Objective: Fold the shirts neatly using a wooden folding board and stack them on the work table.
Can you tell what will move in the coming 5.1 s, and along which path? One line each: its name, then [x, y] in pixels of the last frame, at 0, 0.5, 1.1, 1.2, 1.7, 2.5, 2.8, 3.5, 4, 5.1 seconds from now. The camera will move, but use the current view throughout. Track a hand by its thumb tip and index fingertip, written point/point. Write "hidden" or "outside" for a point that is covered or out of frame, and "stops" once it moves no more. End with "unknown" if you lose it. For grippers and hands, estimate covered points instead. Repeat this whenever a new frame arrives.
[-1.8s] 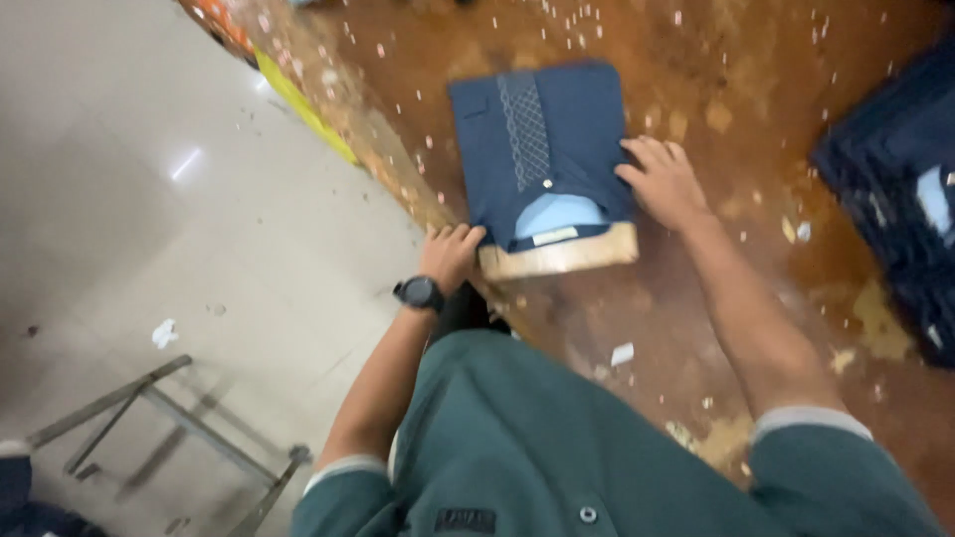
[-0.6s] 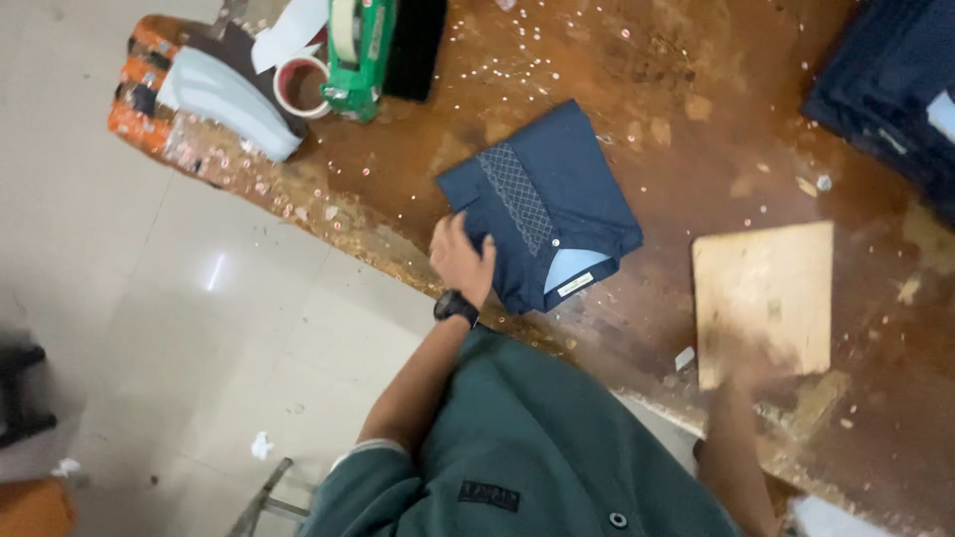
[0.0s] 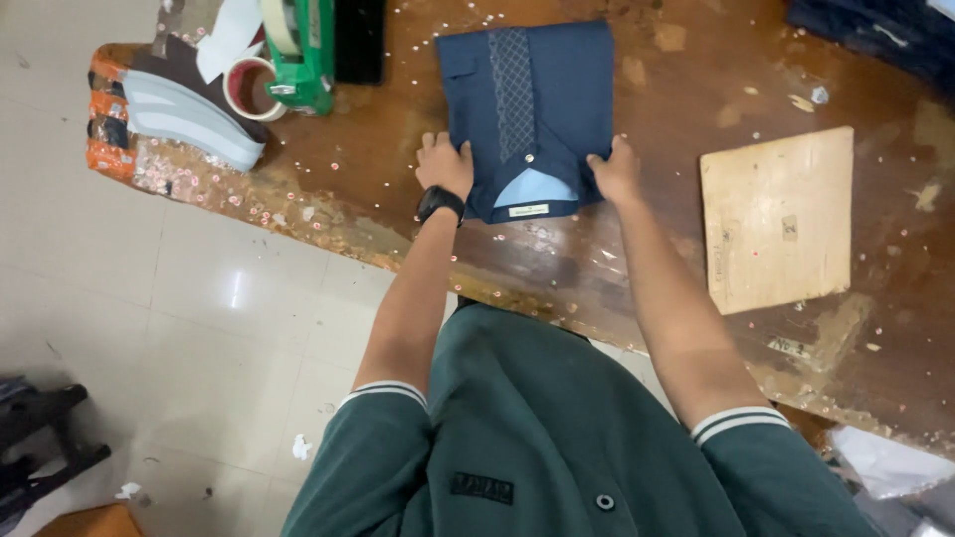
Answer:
navy shirt with patterned placket: [528, 119] [644, 266] outside outside outside hidden hidden hidden hidden hidden
left hand: [469, 147]/[451, 145] [600, 257]/[588, 236] outside outside outside [690, 312]/[674, 296] [531, 469]/[501, 467] outside outside [704, 398]/[720, 396]
right hand: [589, 156]/[605, 149] [700, 267]/[700, 237] outside outside outside [720, 326]/[702, 307] [554, 440]/[531, 430] outside outside/[325, 534] outside

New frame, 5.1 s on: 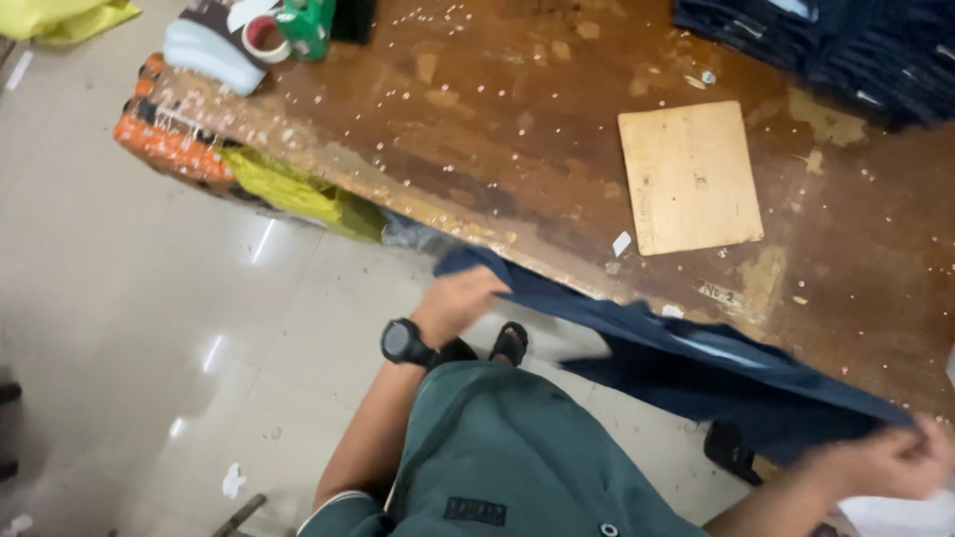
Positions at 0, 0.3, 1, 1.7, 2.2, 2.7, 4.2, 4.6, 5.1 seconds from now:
wooden folding board: [689, 176] [689, 176] [689, 176] [770, 181] [805, 183] [726, 66] [384, 98] stops
navy shirt with patterned placket: [701, 373] [695, 204] [545, 51] [630, 88] [621, 82] [538, 47] [555, 140] [598, 61] [605, 63]
left hand: [492, 295]/[505, 292] [508, 234]/[504, 239] [462, 78]/[458, 53] [572, 107]/[568, 87] [636, 175]/[644, 154] [415, 139]/[408, 116] [357, 211]/[346, 219] [431, 48]/[426, 48] [519, 74]/[518, 70]
right hand: [909, 414]/[907, 413] [846, 65]/[853, 59] [625, 169]/[649, 153] [782, 204]/[789, 200] [816, 208]/[831, 207] [776, 107]/[795, 87] [672, 328]/[675, 317] [753, 224]/[755, 225] [721, 228]/[750, 252]

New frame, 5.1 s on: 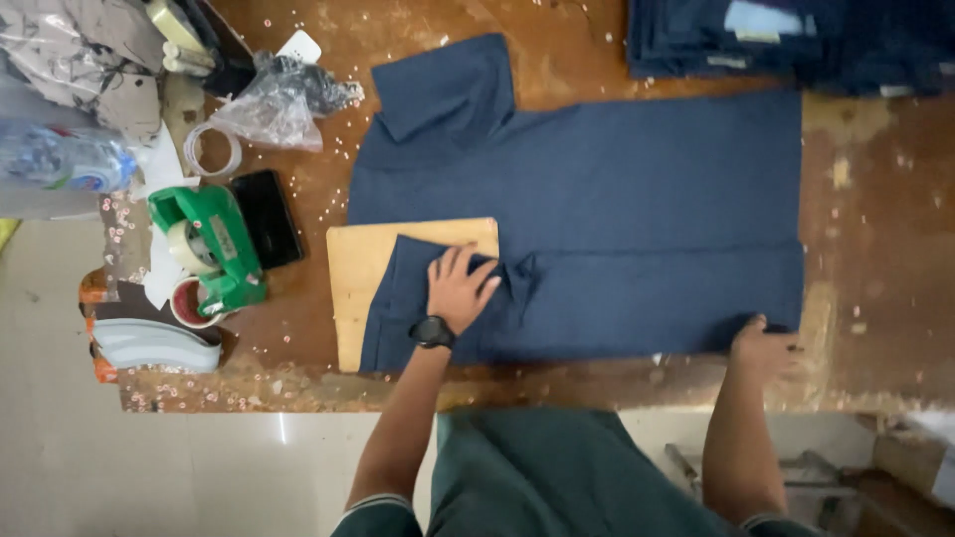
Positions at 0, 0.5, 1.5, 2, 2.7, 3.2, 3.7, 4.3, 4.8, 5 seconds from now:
wooden folding board: [380, 268] [380, 268] [380, 268] [380, 268] [380, 268] [380, 268] [380, 268] [358, 289] [541, 354] [557, 349]
navy shirt with patterned placket: [589, 231] [598, 212] [585, 308] [590, 294] [552, 310] [543, 328] [434, 333] [412, 320] [461, 342] [484, 331]
left hand: [496, 272]/[492, 261] [391, 130]/[383, 138] [503, 308]/[494, 282] [696, 353]/[691, 332] [622, 360]/[622, 360] [622, 384]/[583, 376] [448, 357]/[429, 343] [385, 360]/[383, 367] [483, 414]/[482, 408] [495, 412]/[486, 403]
right hand: [762, 312]/[801, 327] [731, 133]/[734, 112] [671, 276]/[681, 244] [815, 241]/[839, 218] [643, 258]/[632, 239] [690, 314]/[669, 312] [414, 326]/[415, 312] [394, 254]/[402, 221] [566, 272]/[540, 272] [587, 274]/[572, 262]

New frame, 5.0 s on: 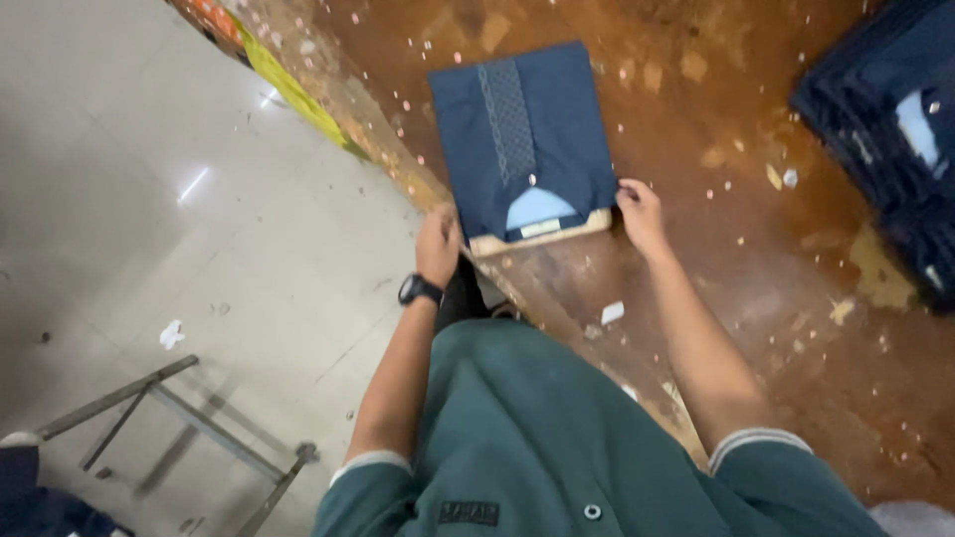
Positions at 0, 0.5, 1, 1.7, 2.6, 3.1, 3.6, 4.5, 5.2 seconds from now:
wooden folding board: [540, 237] [535, 240] [571, 277] [852, 179] stops
navy shirt with patterned placket: [522, 142] [524, 146] [529, 128] [519, 123] outside outside outside hidden hidden
left hand: [457, 226]/[458, 212] [452, 203]/[445, 191] [500, 114]/[498, 79] [468, 179]/[448, 168] [908, 427]/[927, 400] outside outside [570, 496]/[561, 465] outside
right hand: [621, 196]/[618, 179] [610, 221]/[620, 208] [598, 319]/[596, 316] [585, 144]/[614, 140] outside outside outside [588, 466]/[579, 451] [183, 535]/[178, 524]

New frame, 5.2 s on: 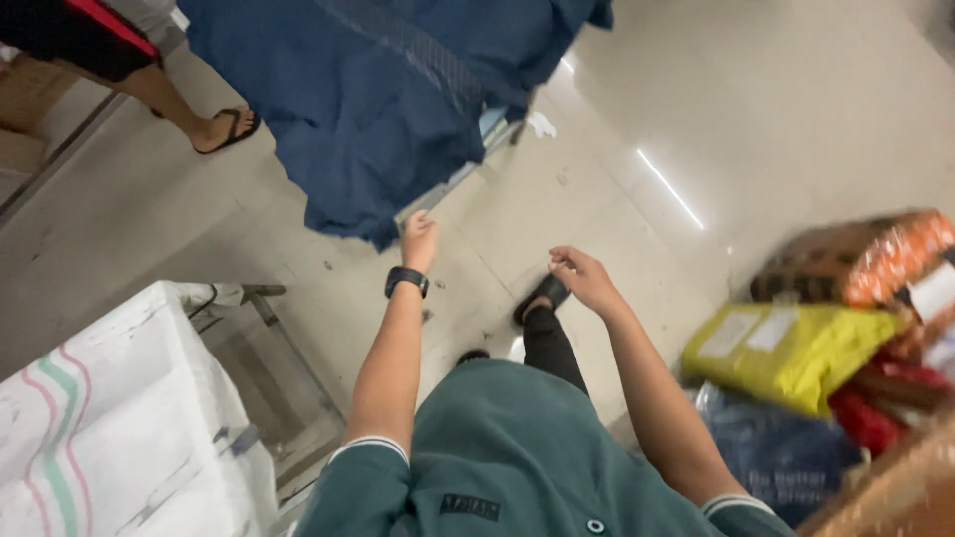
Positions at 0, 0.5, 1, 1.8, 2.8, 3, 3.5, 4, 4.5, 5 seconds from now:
navy shirt with patterned placket: [388, 82] [404, 38] outside outside outside outside outside outside outside outside
left hand: [437, 219]/[424, 213] [403, 222]/[386, 254] [378, 91]/[377, 63] [868, 324]/[880, 322] outside outside outside outside outside outside
right hand: [552, 265]/[553, 252] [561, 43]/[567, 55] [689, 57]/[687, 42] outside unknown

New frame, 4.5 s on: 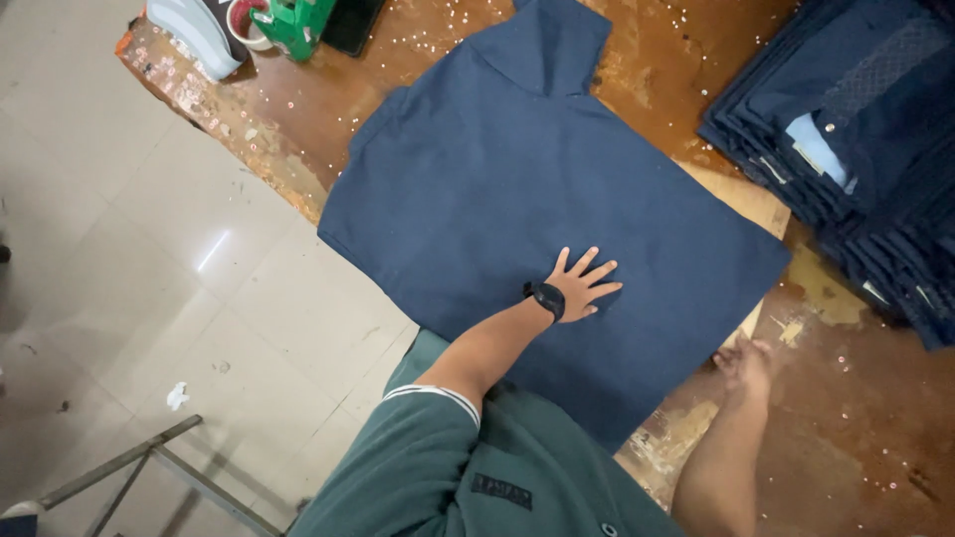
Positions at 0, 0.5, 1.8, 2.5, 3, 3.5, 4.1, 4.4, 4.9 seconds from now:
wooden folding board: [746, 216] [838, 477] [437, 167] [431, 146] stops
navy shirt with patterned placket: [545, 239] [553, 242] [557, 247] [559, 272] [531, 282] [566, 229] [574, 228] [569, 224] [532, 259]
left hand: [595, 309]/[620, 283] [438, 216]/[440, 191] [345, 177]/[318, 132] [342, 259]/[327, 239] [295, 295]/[298, 287] [410, 141]/[407, 121] [506, 47]/[496, 37] [533, 6]/outside [399, 148]/[397, 131]
right hand: [740, 331]/[749, 341] outside [446, 310]/[463, 289] [537, 455]/[538, 451] [548, 460]/[537, 453] [629, 388]/[650, 390] [686, 265]/[709, 260] [713, 235]/[720, 230] [631, 384]/[657, 373]

